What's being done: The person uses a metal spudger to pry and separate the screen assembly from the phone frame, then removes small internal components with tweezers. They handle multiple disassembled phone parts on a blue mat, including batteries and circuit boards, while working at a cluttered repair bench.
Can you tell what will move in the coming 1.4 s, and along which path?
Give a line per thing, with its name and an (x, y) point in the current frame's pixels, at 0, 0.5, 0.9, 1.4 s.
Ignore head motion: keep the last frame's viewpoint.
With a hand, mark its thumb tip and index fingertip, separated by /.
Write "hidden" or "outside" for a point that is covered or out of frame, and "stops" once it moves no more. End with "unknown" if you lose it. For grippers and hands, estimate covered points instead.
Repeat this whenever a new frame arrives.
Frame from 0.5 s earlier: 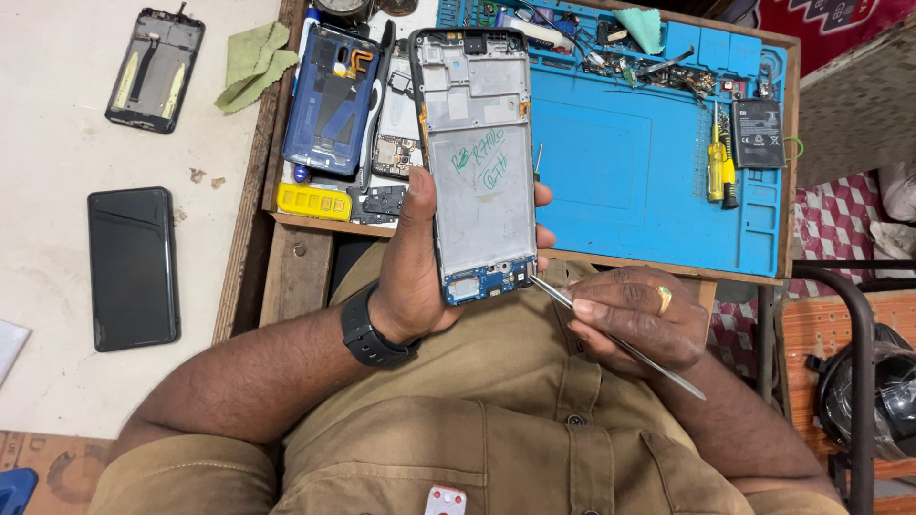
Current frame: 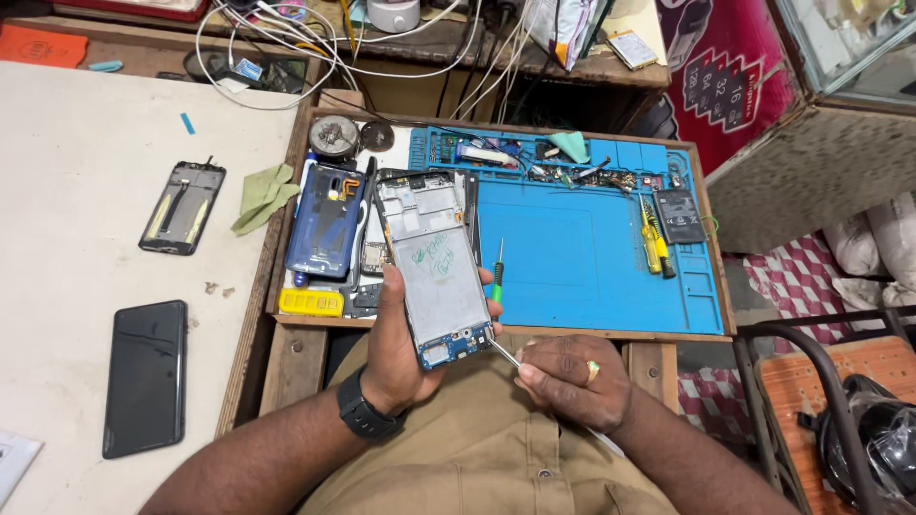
metal tweezers: (551, 395) (547, 377) (581, 379) (576, 388)
left hand: (380, 267)/(467, 251) (377, 265)/(466, 245) (394, 266)/(486, 256) (376, 283)/(469, 249)
right hand: (515, 371)/(524, 364) (520, 374)/(528, 362) (544, 362)/(552, 347) (534, 373)/(541, 354)

